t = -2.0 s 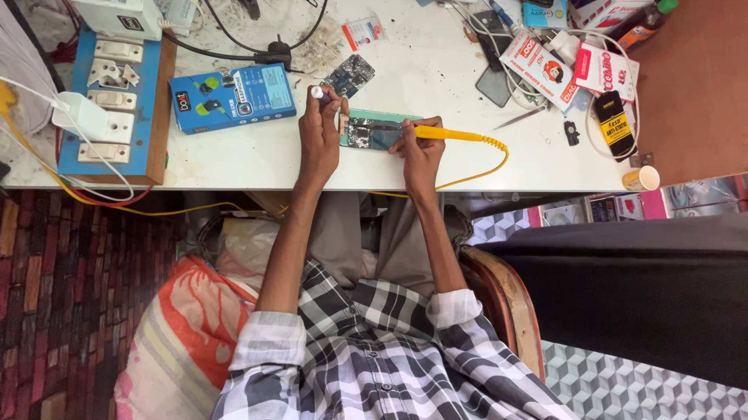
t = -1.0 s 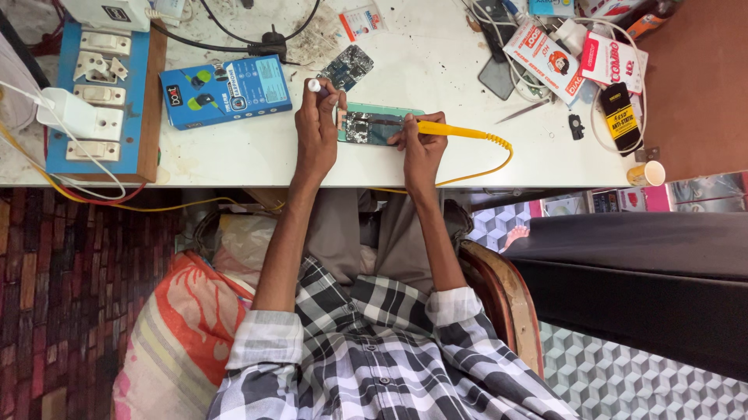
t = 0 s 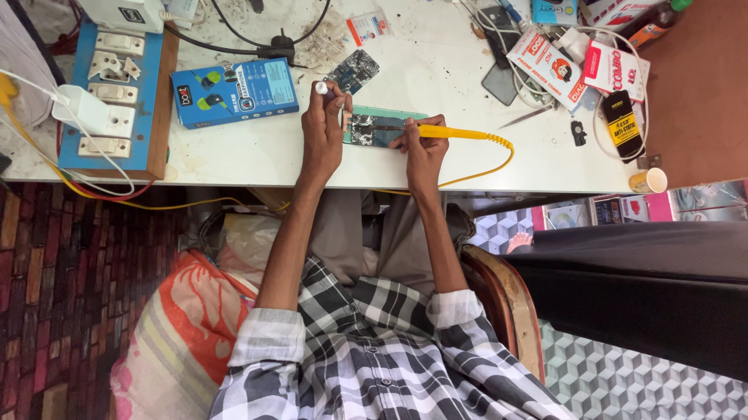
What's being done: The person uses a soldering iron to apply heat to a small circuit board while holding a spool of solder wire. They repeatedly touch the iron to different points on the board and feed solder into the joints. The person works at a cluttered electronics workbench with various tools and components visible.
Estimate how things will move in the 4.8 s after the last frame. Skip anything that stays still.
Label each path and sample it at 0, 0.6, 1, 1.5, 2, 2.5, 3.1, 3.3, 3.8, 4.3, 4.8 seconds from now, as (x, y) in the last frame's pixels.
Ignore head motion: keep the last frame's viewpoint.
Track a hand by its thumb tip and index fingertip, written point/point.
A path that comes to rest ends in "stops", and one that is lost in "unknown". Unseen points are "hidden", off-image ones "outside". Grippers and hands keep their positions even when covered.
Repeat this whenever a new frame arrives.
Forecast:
yellow soldering iron: (437, 131) (440, 131) (440, 132) (440, 131) (439, 131) (440, 130) (438, 129) (440, 130) (441, 129) (446, 127) (453, 127)
solder wire tube with white cap: (324, 90) (323, 90) (324, 91) (326, 90) (325, 91) (448, 315) hidden hidden hidden hidden (365, 160)
left hand: (337, 94)/(341, 99) (337, 95)/(341, 97) (337, 93)/(341, 98) (338, 92)/(342, 99) (339, 95)/(342, 101) (439, 260)/(455, 255) (477, 303)/(491, 289) (460, 296)/(476, 282) (433, 250)/(451, 239) (540, 418)/(574, 413) (380, 173)/(388, 173)
right hand: (410, 118)/(415, 127) (412, 118)/(416, 126) (416, 118)/(418, 127) (415, 118)/(419, 126) (414, 118)/(418, 126) (414, 117)/(419, 125) (412, 118)/(418, 125) (414, 117)/(420, 124) (418, 116)/(419, 124) (424, 114)/(423, 121) (440, 118)/(441, 110)

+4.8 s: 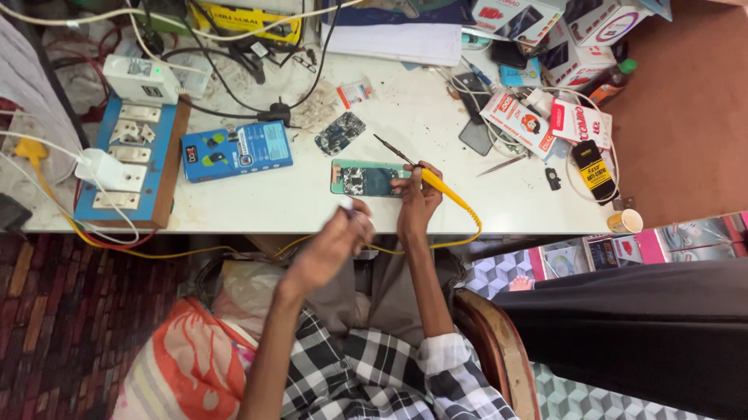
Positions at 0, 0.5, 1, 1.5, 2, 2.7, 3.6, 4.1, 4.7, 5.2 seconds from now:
yellow soldering iron: (431, 178) (435, 184) (425, 182) (425, 185) (417, 183) stops
solder wire tube with white cap: (347, 208) (304, 138) stops
left hand: (361, 219)/(369, 219) (316, 145)/(308, 123) (317, 147)/(309, 124) (317, 145)/(308, 123) (316, 146)/(307, 125) (315, 150)/(304, 130) (316, 146)/(304, 123) stops
right hand: (419, 171)/(420, 165) (428, 174)/(425, 178) (415, 174)/(414, 180) (410, 173)/(410, 185) (394, 172)/(398, 181) (386, 174)/(390, 182) (384, 174)/(389, 184) (389, 170)/(393, 185) stops

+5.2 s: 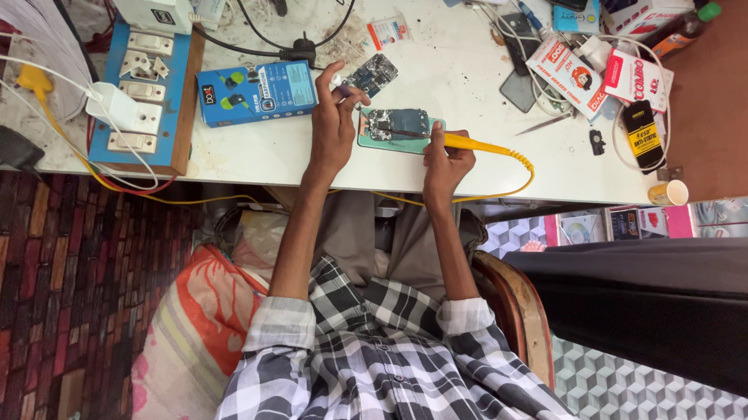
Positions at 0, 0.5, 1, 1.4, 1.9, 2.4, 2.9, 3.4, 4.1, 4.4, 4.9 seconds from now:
yellow soldering iron: (458, 141) (455, 139) (469, 141) (471, 144) (472, 145) (469, 144) (485, 150) (488, 150) (483, 151) stops
solder wire tube with white cap: (341, 86) (345, 83) (347, 81) (355, 82) (345, 80) (362, 88) (340, 88) (332, 82) (346, 84) (346, 88) (342, 93)
left hand: (355, 91)/(343, 62) (360, 90)/(345, 60) (365, 88)/(351, 66) (367, 92)/(358, 68) (364, 91)/(351, 70) (370, 95)/(366, 76) (353, 91)/(348, 71) (346, 87)/(343, 68) (358, 93)/(355, 76) (358, 96)/(355, 80) (354, 100)/(349, 92)
right hand: (439, 123)/(438, 141) (433, 125)/(432, 141) (452, 122)/(449, 139) (453, 126)/(453, 141) (454, 126)/(455, 142) (452, 125)/(452, 142) (476, 124)/(472, 134) (479, 126)/(476, 135) (474, 129)/(471, 137) stops

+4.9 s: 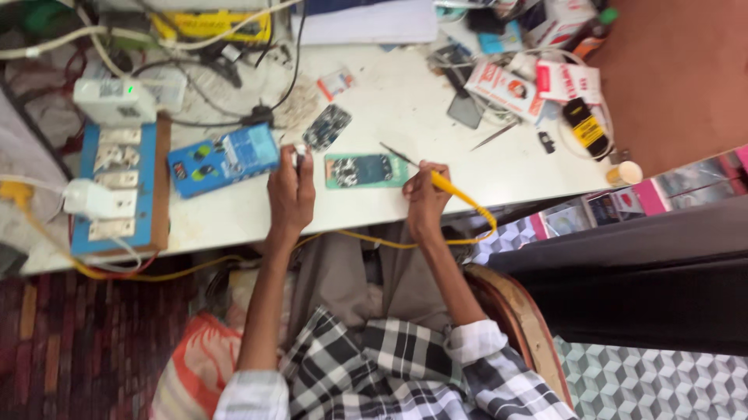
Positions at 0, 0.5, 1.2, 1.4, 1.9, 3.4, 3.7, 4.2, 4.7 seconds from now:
yellow soldering iron: (442, 182) (422, 186) (394, 195) (392, 192) (410, 184) (431, 176) (438, 185) (427, 192) (436, 186)
solder wire tube with white cap: (299, 153) (343, 184) (335, 190) (333, 190) (313, 162) (302, 147) (300, 144) (300, 147) (303, 155)
left hand: (311, 156)/(306, 150) (342, 192)/(338, 177) (337, 196)/(330, 187) (337, 194)/(330, 188) (313, 163)/(331, 160) (311, 146)/(325, 140) (311, 147)/(322, 143) (313, 150)/(317, 141) (313, 153)/(323, 147)
right hand: (425, 164)/(426, 169) (402, 172)/(403, 165) (368, 194)/(370, 178) (365, 189)/(369, 173) (384, 168)/(395, 147) (411, 167)/(423, 160) (417, 164)/(426, 178) (405, 182)/(410, 173) (420, 167)/(418, 182)

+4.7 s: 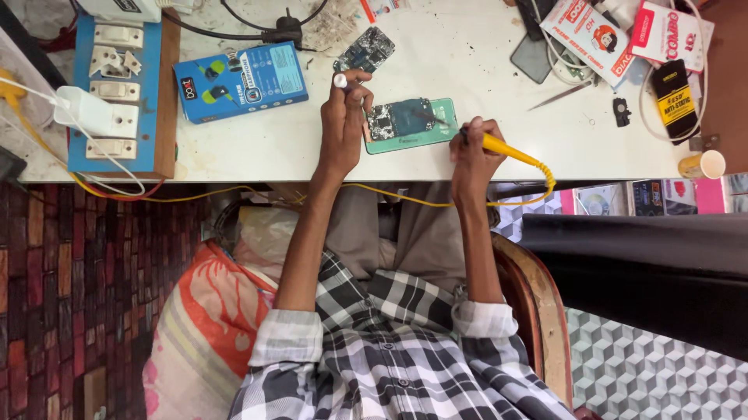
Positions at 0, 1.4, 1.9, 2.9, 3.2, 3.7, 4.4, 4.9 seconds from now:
yellow soldering iron: (492, 144) (482, 148) (474, 148) (492, 131) (479, 141) stops
left hand: (356, 82)/(367, 75) (356, 83)/(368, 74) (362, 84)/(369, 93) (357, 85)/(367, 85) (359, 84)/(367, 85) (360, 84)/(368, 85) stops
right hand: (479, 118)/(471, 135) (461, 126)/(458, 142) (451, 126)/(451, 143) (479, 113)/(471, 113) (455, 125)/(455, 132) (453, 124)/(454, 134) (449, 121)/(448, 131) (450, 119)/(451, 132)

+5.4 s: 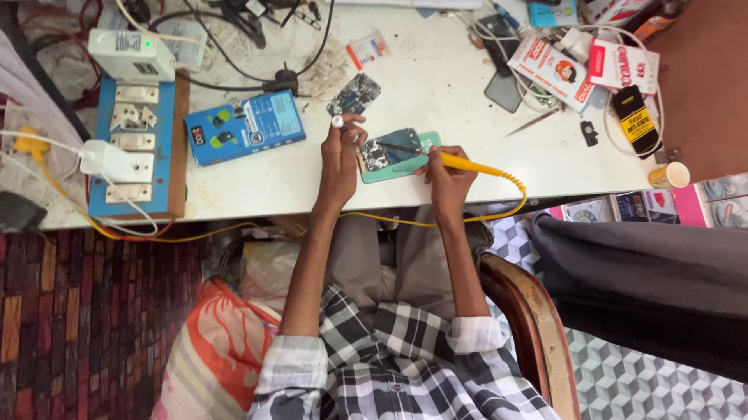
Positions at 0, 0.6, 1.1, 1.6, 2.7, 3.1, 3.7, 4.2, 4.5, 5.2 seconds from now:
solder wire tube with white cap: (340, 123) (336, 121) (334, 118) (330, 115) (331, 111) (329, 113) (331, 113) (332, 112) (330, 111) (335, 116)
left hand: (352, 124)/(363, 121) (349, 124)/(358, 119) (345, 119)/(355, 113) (341, 115)/(353, 112) (345, 116)/(354, 115) (342, 117)/(351, 116) (344, 116)/(353, 118) (346, 115)/(354, 114) stops
right hand: (434, 148)/(433, 152) (431, 154)/(430, 162) (444, 148)/(446, 146) (446, 139)/(445, 152) (430, 141)/(431, 149) (432, 138)/(431, 147) (430, 141)/(432, 149) (431, 140)/(433, 148) (433, 140)/(435, 149) (425, 141)/(427, 149)

